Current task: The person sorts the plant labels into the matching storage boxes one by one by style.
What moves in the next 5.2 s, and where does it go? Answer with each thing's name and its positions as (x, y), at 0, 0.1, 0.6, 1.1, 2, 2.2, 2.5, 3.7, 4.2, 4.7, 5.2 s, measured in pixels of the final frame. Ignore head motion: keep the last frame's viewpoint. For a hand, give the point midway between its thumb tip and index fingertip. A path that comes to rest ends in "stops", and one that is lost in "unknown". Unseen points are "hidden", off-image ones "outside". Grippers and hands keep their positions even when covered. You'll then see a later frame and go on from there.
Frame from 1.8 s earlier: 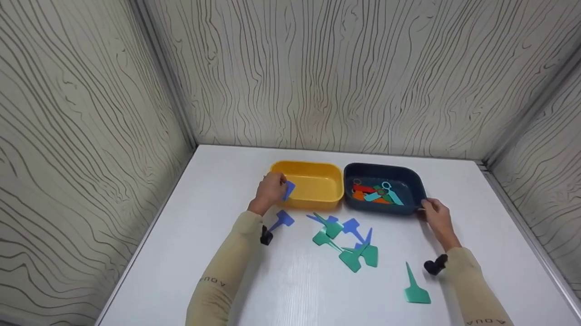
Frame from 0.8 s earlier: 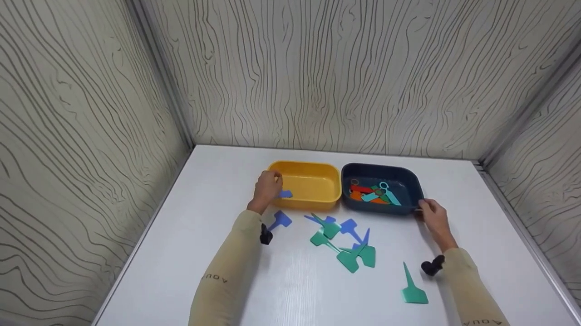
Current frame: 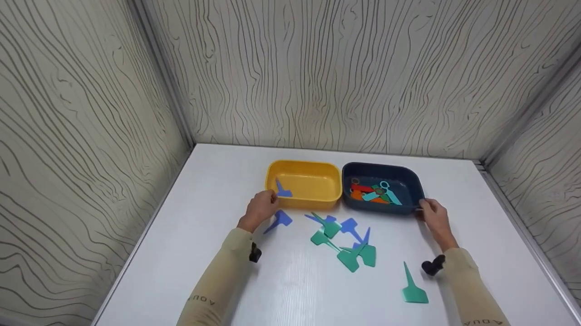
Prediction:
blue T-shaped plant label: (282, 219) (282, 219) (284, 218) (286, 218) (289, 221) (289, 221) (290, 221) (301, 187) (308, 197) hidden hidden
left hand: (284, 210) (285, 213) (285, 219) (293, 224) (295, 226) (296, 226) (296, 223) (307, 196) (315, 198) (321, 196) (335, 220)

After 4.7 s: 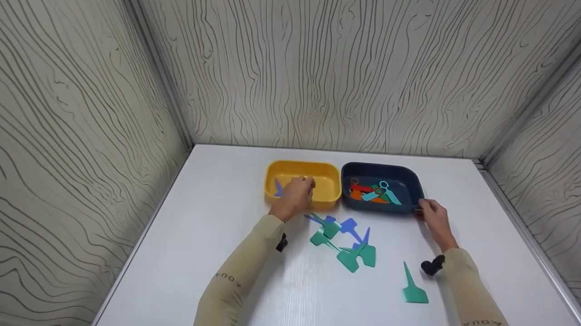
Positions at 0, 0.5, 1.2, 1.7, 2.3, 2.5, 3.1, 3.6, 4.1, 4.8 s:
green T-shaped plant label: (329, 228) (329, 228) (334, 228) (336, 228) (334, 228) (334, 228) (336, 228) (345, 221) (328, 201) (310, 187)
left hand: (321, 197) (335, 220) (341, 235) (342, 237) (340, 238) (340, 239) (340, 238) (349, 231) (332, 214) (315, 198)

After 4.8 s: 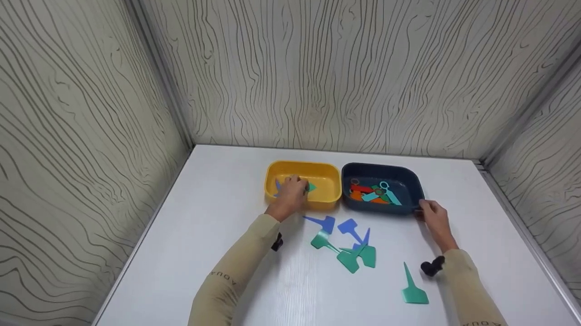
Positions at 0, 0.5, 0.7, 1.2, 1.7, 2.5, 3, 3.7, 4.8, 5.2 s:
green T-shaped plant label: (321, 241) (321, 241) (321, 241) (321, 241) (321, 241) (322, 238) (319, 241) (317, 236) (299, 193) (298, 185)
left hand: (315, 198) (312, 191) (312, 193) (321, 202) (329, 230) (332, 248) (328, 243) (328, 236) (306, 194) (305, 187)

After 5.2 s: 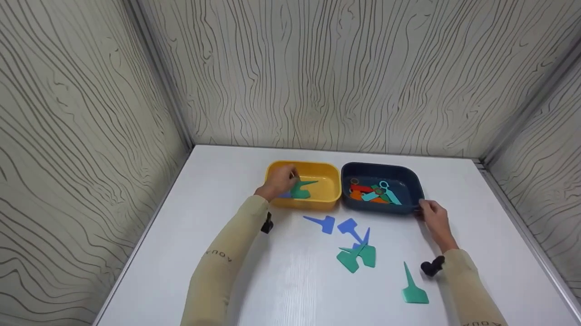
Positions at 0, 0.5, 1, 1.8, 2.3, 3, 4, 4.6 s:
left hand: (305, 187) (304, 175) (302, 176) (324, 200) (326, 222) (320, 225) (318, 226) (318, 230)

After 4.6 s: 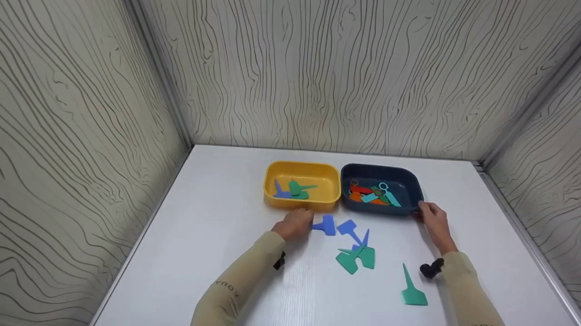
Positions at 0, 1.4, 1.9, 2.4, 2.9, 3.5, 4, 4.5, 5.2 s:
blue T-shaped plant label: (327, 225) (327, 194) (318, 181) (313, 192) stops
left hand: (317, 231) (320, 208) (313, 195) (312, 192) (320, 194) (337, 215) (349, 238) (356, 260) (360, 273)

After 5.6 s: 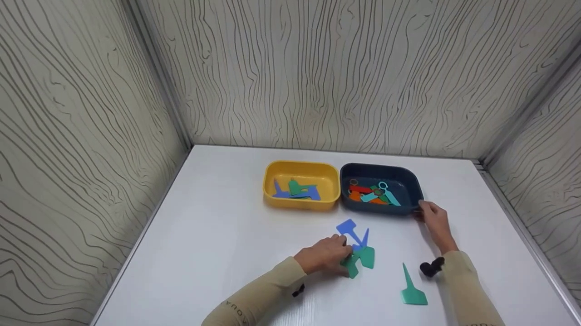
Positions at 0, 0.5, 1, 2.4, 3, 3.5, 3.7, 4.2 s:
green T-shaped plant label: (350, 264) (351, 264) (341, 245) (320, 191) stops
left hand: (356, 273) (355, 273) (345, 253) (324, 200) (323, 196) (330, 198) (334, 201) (346, 213)

